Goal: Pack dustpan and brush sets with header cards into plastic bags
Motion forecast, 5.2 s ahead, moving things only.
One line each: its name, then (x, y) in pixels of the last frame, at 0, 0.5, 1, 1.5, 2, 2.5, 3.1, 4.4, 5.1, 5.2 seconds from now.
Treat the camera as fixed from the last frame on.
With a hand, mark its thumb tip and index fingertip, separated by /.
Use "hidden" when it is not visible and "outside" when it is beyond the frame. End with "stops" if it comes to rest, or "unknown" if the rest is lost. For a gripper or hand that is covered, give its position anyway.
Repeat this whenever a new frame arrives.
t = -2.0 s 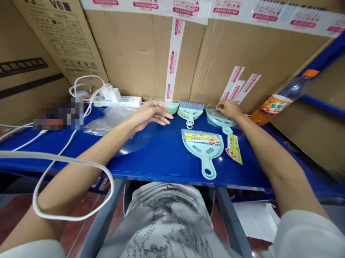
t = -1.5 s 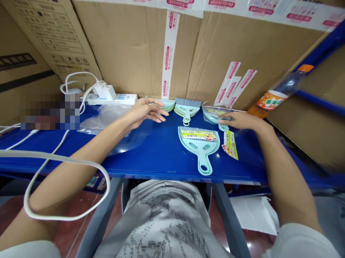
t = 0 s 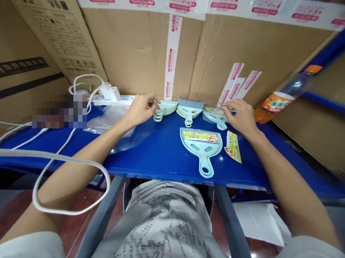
blue dustpan and brush set with header card: (202, 145) (202, 145) (186, 145) (186, 148) (186, 148) (190, 132) (186, 126) (192, 119) (194, 117) (192, 120)
clear plastic bag: (109, 119) (109, 119) (109, 119) (109, 119) (109, 119) (109, 119) (109, 119) (109, 119) (132, 120) (136, 116)
left hand: (157, 107)/(161, 105) (154, 106)/(158, 104) (167, 119)/(171, 119) (165, 165)/(183, 134) (161, 153)/(183, 132) (164, 137)/(175, 117) (165, 129)/(174, 100) unknown
right hand: (221, 109)/(216, 108) (215, 155)/(197, 120) (200, 164)/(188, 123) (194, 149)/(186, 139) (201, 123)/(200, 124) (212, 109)/(206, 103) (203, 112)/(197, 116) (211, 109)/(206, 110) (213, 108)/(208, 108) (211, 109)/(205, 108)

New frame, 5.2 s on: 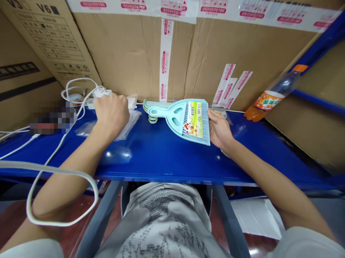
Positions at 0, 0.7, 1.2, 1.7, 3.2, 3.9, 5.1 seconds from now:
blue dustpan and brush set with header card: (185, 120) (186, 122) (181, 126) (180, 118) (182, 116) (178, 111) (179, 117)
clear plastic bag: (125, 119) (155, 110) (162, 104) (165, 112) (168, 117) (185, 112) (183, 119)
left hand: (130, 106)/(126, 112) (149, 111)/(148, 114) (163, 116)/(165, 118) (147, 97)/(145, 91) (156, 105)/(159, 108) (152, 101)/(155, 103) (155, 101)/(159, 105)
right hand: (204, 109)/(198, 109) (203, 110)/(203, 113) (197, 113)/(197, 117) (198, 111)/(197, 113) (193, 116)/(193, 114) (207, 107)/(206, 111) (197, 110)/(190, 112)

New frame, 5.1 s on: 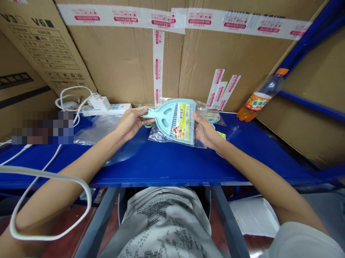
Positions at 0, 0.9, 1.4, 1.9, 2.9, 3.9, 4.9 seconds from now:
blue dustpan and brush set with header card: (174, 120) (202, 116) (210, 114) (209, 115) (206, 116) stops
clear plastic bag: (177, 123) (203, 116) (211, 114) (210, 114) (208, 115) stops
yellow-green header card: (222, 135) (222, 135) (222, 135) (222, 135) (222, 135) (226, 149) (220, 148)
left hand: (149, 106)/(154, 110) (152, 105)/(156, 110) (153, 110)/(156, 114) (150, 112)/(150, 110) (145, 115)/(150, 115) stops

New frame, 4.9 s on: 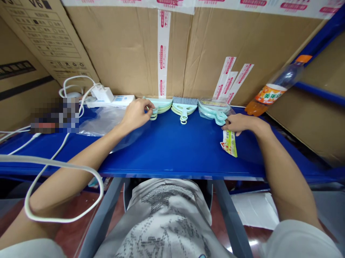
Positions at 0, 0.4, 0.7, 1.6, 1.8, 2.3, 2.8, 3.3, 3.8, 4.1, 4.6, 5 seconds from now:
light blue dustpan: (161, 103) (160, 103) (158, 103) (143, 80) (160, 82) (169, 87) (149, 144) (157, 138) (156, 138) (156, 137) (153, 138) (153, 138)
light green dustpan: hidden hidden (159, 109) (155, 86) (181, 94) (195, 104) (197, 144) (196, 143) (197, 139) stops
left hand: (150, 110)/(154, 110) (157, 118)/(154, 112) (155, 120)/(153, 114) (139, 86)/(143, 93) (162, 108)/(159, 113) (159, 117)/(157, 116) (152, 188)/(137, 195) (157, 166)/(157, 160) (169, 144)/(175, 132) (168, 141)/(175, 130) (158, 112)/(161, 110) (152, 114)/(154, 114)
right hand: (223, 130)/(226, 132) (226, 129)/(231, 130) (233, 112)/(237, 116) (209, 105)/(208, 104) (205, 101)/(204, 87) (217, 102)/(215, 98) (206, 128)/(202, 126) (195, 130)/(193, 125) (190, 139)/(186, 127) (191, 140)/(185, 128) (192, 128)/(188, 124) (199, 114)/(196, 117)

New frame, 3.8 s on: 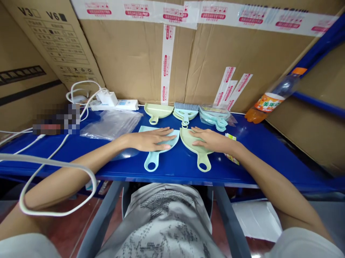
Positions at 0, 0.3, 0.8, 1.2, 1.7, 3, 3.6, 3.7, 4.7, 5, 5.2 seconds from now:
light blue hand brush: (186, 112) (186, 112) (186, 112) (186, 112) (184, 112) (165, 126) (157, 139) stops
left hand: (171, 149)/(176, 137) (170, 146)/(176, 135) (161, 117)/(163, 115) (155, 119)/(157, 118) (159, 124)/(156, 125) (149, 106)/(150, 110) (153, 116)/(154, 119) stops
right hand: (191, 144)/(187, 132) (192, 145)/(186, 133) (194, 133)/(190, 129) (200, 120)/(197, 123) (186, 124)/(189, 122) (163, 150)/(164, 151) (145, 170)/(153, 169) (143, 174)/(154, 169) (184, 122)/(185, 124) (183, 124)/(184, 126) (187, 113)/(187, 117)

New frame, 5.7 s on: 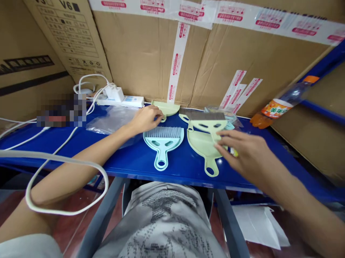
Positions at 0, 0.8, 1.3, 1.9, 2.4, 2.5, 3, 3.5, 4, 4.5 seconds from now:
light blue dustpan: (163, 142) (163, 142) (163, 142) (163, 142) (163, 142) (163, 142) (163, 142) (163, 142) (165, 135) (178, 113)
light blue hand brush: (163, 139) (163, 139) (163, 139) (163, 139) (163, 139) (163, 139) (163, 139) (163, 139) (165, 132) (180, 100)
green hand brush with dark bristles: (209, 124) (208, 145) stops
left hand: (160, 117)/(161, 120) (160, 117)/(160, 120) (160, 117)/(161, 121) (160, 118)/(161, 121) (161, 118)/(162, 122) (161, 118)/(162, 122) (161, 119)/(161, 122) (160, 115)/(160, 119) (160, 112)/(160, 114) (158, 102)/(165, 104)
right hand: (216, 141)/(215, 146) (198, 122)/(197, 122) (184, 121)/(185, 108) (183, 122)/(183, 104) (188, 125)/(187, 119) (187, 124)/(186, 119) (186, 119)/(186, 118) (155, 161)/(155, 142) (169, 153)/(160, 150) (217, 102)/(219, 102)

